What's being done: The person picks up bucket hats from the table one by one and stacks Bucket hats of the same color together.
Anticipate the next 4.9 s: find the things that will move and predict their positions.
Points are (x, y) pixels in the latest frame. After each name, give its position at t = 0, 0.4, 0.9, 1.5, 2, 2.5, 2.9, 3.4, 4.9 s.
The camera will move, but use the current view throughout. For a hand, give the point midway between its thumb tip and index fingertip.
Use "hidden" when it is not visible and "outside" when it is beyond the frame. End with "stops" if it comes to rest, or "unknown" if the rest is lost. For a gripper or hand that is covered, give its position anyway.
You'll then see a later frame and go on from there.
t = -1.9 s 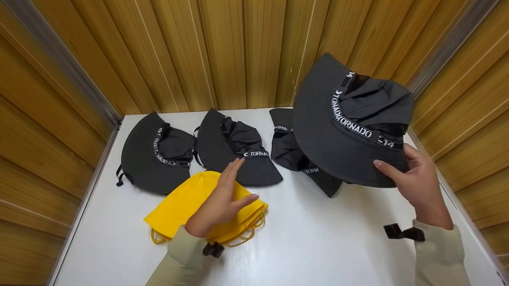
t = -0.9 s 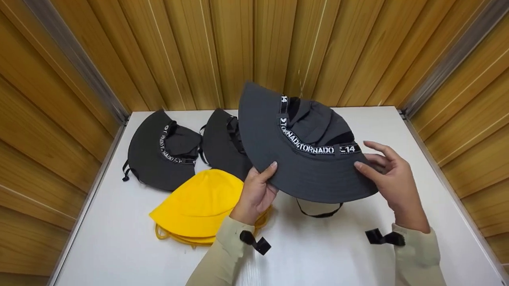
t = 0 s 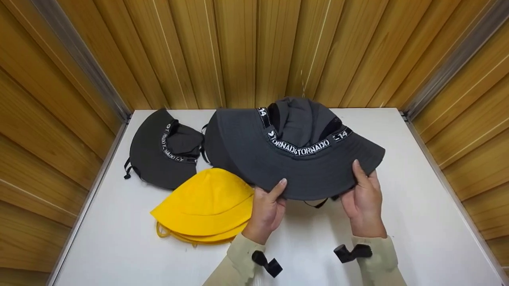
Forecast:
dark gray bucket hat: (297, 149) (317, 159) (334, 177) (338, 201) (336, 204) (333, 205) (328, 209) stops
dark gray bucket hat: (316, 143) (316, 143) (316, 143) (316, 143) (316, 143) (316, 143) (316, 143) (316, 143) (324, 133)
left hand: (282, 173) (270, 162) (289, 181) (302, 217) (299, 233) (312, 225) (341, 250) (340, 251) unknown
right hand: (362, 156) (384, 155) (400, 173) (397, 199) (396, 205) (399, 193) (370, 158) (349, 155) (350, 136)

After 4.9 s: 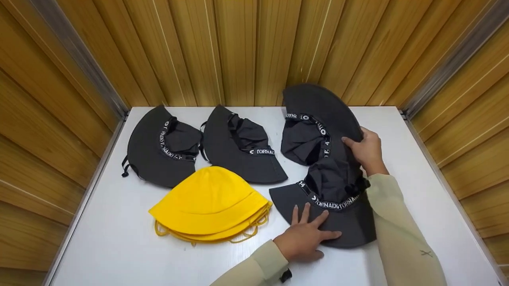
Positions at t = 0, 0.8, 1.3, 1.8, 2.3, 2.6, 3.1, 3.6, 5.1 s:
dark gray bucket hat: (324, 131) (393, 89) (364, 129) (346, 128) (337, 136) (350, 156) (353, 158) (355, 190) (335, 201)
right hand: (350, 135) (400, 124) (377, 149) (352, 158) (370, 160) (396, 150) (410, 154) (408, 185) (359, 199)

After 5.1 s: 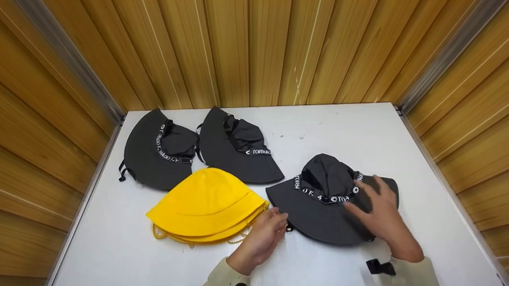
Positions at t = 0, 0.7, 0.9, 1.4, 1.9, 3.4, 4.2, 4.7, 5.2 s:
dark gray bucket hat: (237, 146) (237, 146) (237, 146) (237, 146) (237, 146) (251, 140) (253, 126) (279, 156) (293, 159)
left hand: (286, 213) (238, 151) (217, 141) (201, 146) (201, 148) (230, 137) (234, 135) (256, 170) (267, 173)
right hand: (355, 196) (328, 216) (328, 216) (327, 216) (327, 216) (327, 216) (330, 199) (337, 167) (353, 162)

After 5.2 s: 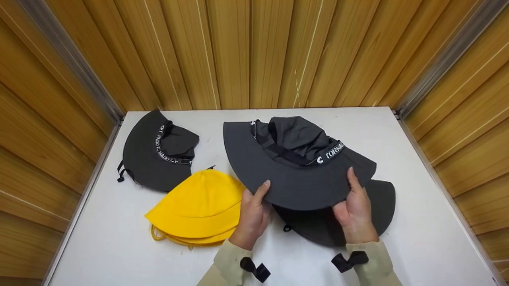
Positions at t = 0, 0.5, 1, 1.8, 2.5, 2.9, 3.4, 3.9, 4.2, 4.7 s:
dark gray bucket hat: (294, 162) (314, 164) (327, 177) (333, 197) stops
left hand: (268, 175) (257, 153) (276, 169) (284, 194) (287, 210) (290, 217) (221, 173) unknown
right hand: (353, 166) (376, 154) unknown

